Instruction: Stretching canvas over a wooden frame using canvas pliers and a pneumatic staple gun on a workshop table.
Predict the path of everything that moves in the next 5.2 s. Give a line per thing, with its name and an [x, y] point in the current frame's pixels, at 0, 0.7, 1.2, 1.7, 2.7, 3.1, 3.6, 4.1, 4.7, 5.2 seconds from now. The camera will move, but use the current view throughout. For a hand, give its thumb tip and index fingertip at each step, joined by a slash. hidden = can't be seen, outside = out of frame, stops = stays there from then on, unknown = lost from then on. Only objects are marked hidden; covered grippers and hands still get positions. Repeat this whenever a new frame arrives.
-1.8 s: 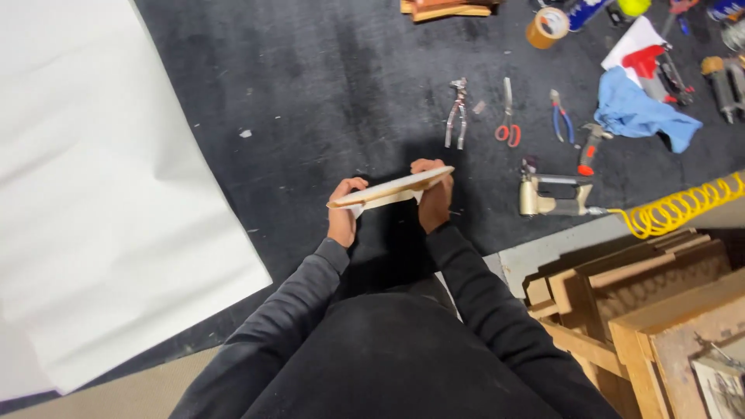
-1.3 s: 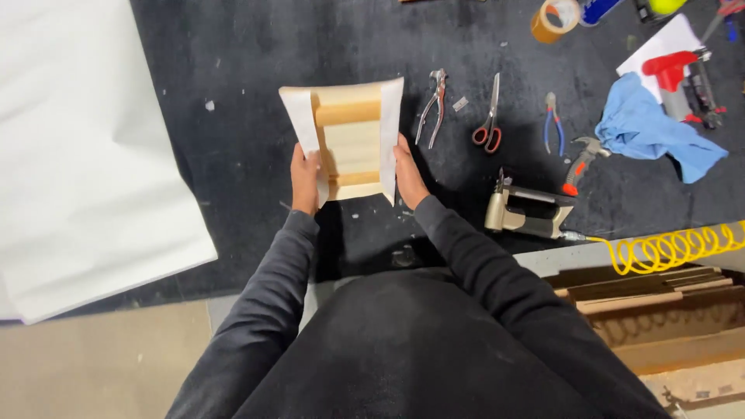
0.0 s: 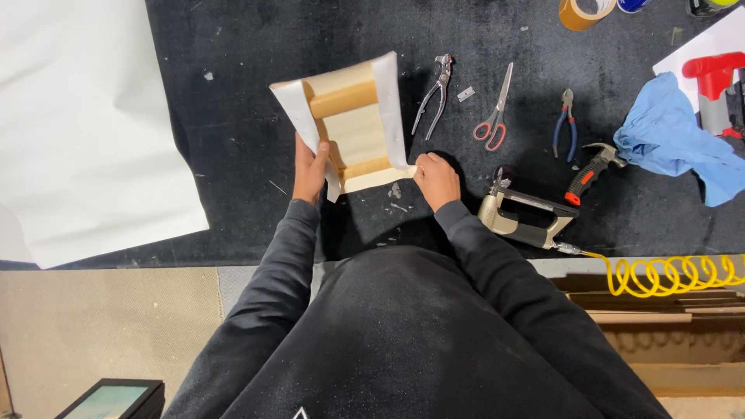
wooden frame wrapped in white canvas: [347, 128] [352, 148] [369, 158] [361, 164] [370, 160] [363, 152] [354, 157] [354, 166] [359, 165] [359, 161]
chrome canvas pliers: [436, 92] [436, 92] [436, 92] [436, 92] [436, 92] [436, 92] [436, 92] [436, 92] [436, 92] [450, 144]
left hand: [325, 138]/[301, 115] [335, 171]/[304, 143] [327, 187]/[325, 169] [328, 183]/[321, 181] [336, 160]/[317, 148] [318, 154]/[309, 157] [307, 166]/[310, 168] [355, 176]/[370, 184] [346, 154]/[368, 169] [342, 149]/[368, 169]
right hand: [421, 169]/[420, 168] [378, 151]/[398, 112] [388, 155]/[409, 136] [469, 135]/[482, 123] [430, 121]/[446, 95] [389, 147]/[405, 87] [415, 130]/[402, 143] [413, 145]/[404, 152] [430, 132]/[451, 110] [442, 158]/[437, 157]

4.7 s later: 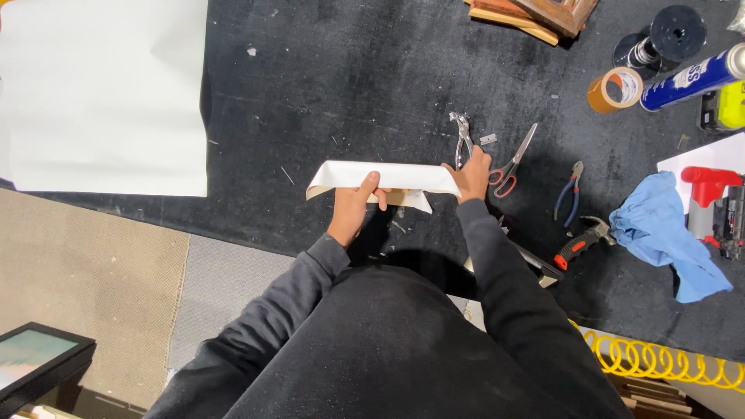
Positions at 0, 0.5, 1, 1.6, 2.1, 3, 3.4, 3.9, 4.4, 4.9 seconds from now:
wooden frame wrapped in white canvas: [382, 183] [384, 179] [387, 167] [389, 169] [386, 168] [370, 166] [369, 164] [370, 161] [385, 170] [385, 170]
chrome canvas pliers: [463, 137] [464, 186] [403, 207] [388, 195] [388, 193] [378, 186] [378, 186] [382, 184] [377, 192] [376, 194]
gold pneumatic staple gun with yellow hose: [526, 258] [526, 258] [526, 258] [526, 258] [526, 258] [526, 258] [526, 258] [526, 258] [526, 258] [507, 258]
left hand: [374, 169]/[389, 189] [372, 163]/[390, 189] [374, 149]/[379, 182] [376, 153]/[377, 190] [411, 230]/[399, 196] [389, 225]/[387, 211] [381, 213]/[382, 215] [385, 202]/[383, 204] [377, 219]/[377, 224] [376, 222]/[378, 226]
right hand: [446, 169]/[470, 154] [453, 196]/[448, 194] [400, 240]/[396, 205] [368, 205]/[384, 208] [370, 205]/[385, 207] [413, 160]/[404, 136] [414, 161]/[403, 137] [415, 162]/[405, 139] [453, 209]/[474, 177] [501, 285]/[515, 250]

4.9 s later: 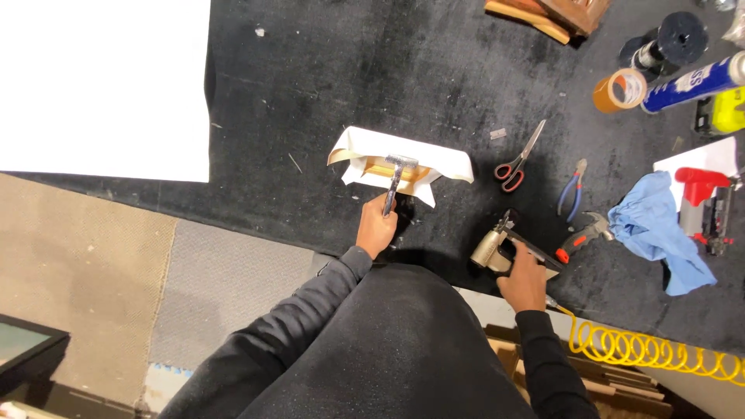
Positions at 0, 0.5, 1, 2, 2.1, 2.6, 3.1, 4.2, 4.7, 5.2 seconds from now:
chrome canvas pliers: [393, 183] [396, 180] [391, 167] hidden hidden [392, 178] [391, 178] [395, 171] [395, 169] [419, 176]
gold pneumatic staple gun with yellow hose: [512, 251] [478, 251] [401, 202] [397, 202] [397, 202] [488, 243] [525, 238] stops
left hand: [388, 212]/[391, 215] [388, 212]/[391, 215] [396, 214]/[397, 219] [400, 213]/[401, 192] [398, 214]/[402, 195] [389, 209]/[390, 212] [389, 210]/[390, 212] [392, 206]/[391, 209] [392, 203]/[391, 206] [418, 223]/[421, 210]
right hand: [505, 279]/[519, 245] [474, 284]/[480, 256] [402, 242]/[406, 214] [384, 238]/[401, 206] [385, 236]/[402, 207] [468, 264]/[481, 236] [456, 176]/[456, 180] [467, 166]/[469, 169] [471, 158]/[467, 148] [472, 157]/[490, 144]

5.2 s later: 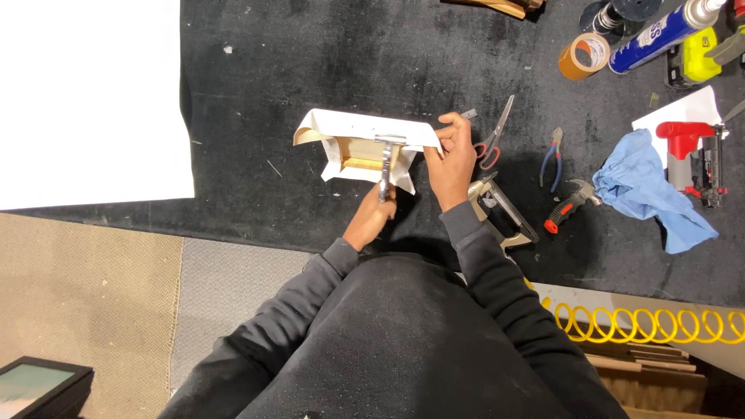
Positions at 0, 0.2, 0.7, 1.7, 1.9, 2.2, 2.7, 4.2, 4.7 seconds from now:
chrome canvas pliers: [387, 165] [397, 167] [399, 168] [401, 174] [401, 176] [404, 176] [399, 159] [340, 163] [342, 167]
gold pneumatic staple gun with yellow hose: [502, 212] [502, 212] [502, 212] [489, 209] [487, 209] [464, 218] [410, 184] [410, 178] [405, 175]
left hand: [392, 211]/[394, 199] [400, 210]/[402, 203] [398, 198]/[396, 202] [397, 208]/[396, 212] [398, 209]/[397, 214] [399, 209]/[399, 213] [402, 211]/[403, 218] [346, 210]/[346, 192] [344, 200]/[346, 198]
right hand: [429, 138]/[441, 121] [427, 140]/[437, 127] [431, 138]/[435, 124] [481, 246]/[492, 211] [473, 237]/[484, 212] [444, 255]/[452, 233] [410, 227]/[412, 204] [435, 203]/[420, 130] [435, 197]/[418, 125]

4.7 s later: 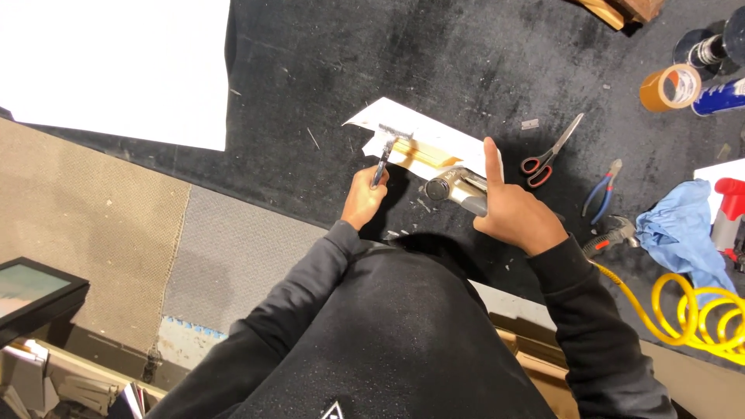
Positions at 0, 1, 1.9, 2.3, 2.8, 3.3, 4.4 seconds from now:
wooden frame wrapped in white canvas: [421, 142] [424, 145] [402, 155] [397, 188] [392, 187] [444, 148] [409, 144]
chrome canvas pliers: [385, 155] [385, 160] [379, 184] [348, 226] [336, 227] [368, 198] [328, 113]
gold pneumatic staple gun with yellow hose: [461, 190] [421, 204] [400, 205] [530, 218] [539, 228] stops
left hand: [380, 189]/[382, 188] [384, 190]/[386, 192] [372, 215]/[372, 216] [343, 248]/[346, 243] [338, 255]/[347, 241] [367, 248]/[375, 232] [373, 133]/[361, 119]
right hand: [487, 221]/[489, 139] [421, 232]/[428, 196] [408, 237]/[422, 200] [515, 237]/[526, 223] [468, 203]/[460, 203] [502, 148]/[474, 149] [495, 134]/[439, 140]

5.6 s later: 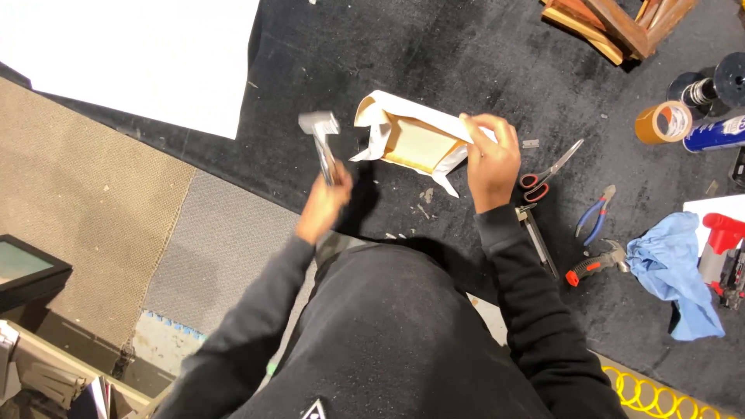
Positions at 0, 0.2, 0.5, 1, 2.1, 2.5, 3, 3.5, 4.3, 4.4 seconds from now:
wooden frame wrapped in white canvas: [419, 137] [415, 142] [410, 145] [409, 144] [409, 135] [414, 154] stops
chrome canvas pliers: [324, 148] [386, 197] [415, 180] [415, 170] [410, 179] [405, 184] [408, 182] [410, 158] [410, 179] [407, 180]
gold pneumatic staple gun with yellow hose: [532, 236] [532, 236] [532, 236] [532, 236] [532, 236] [517, 237] [484, 252] [414, 194] [512, 254] [516, 250]
left hand: [349, 192]/[347, 181] [380, 243]/[387, 219] [405, 232]/[411, 204] [413, 198]/[412, 202] [400, 204]/[403, 205] [396, 211]/[400, 212] stops
right hand: [472, 130]/[464, 121] [466, 139]/[459, 131] [466, 151]/[458, 139] [465, 152]/[457, 136] [459, 149]/[456, 135] [499, 246]/[530, 219] [477, 278]/[486, 253] [409, 234]/[417, 199] [491, 265]/[519, 247] [494, 252]/[524, 238]

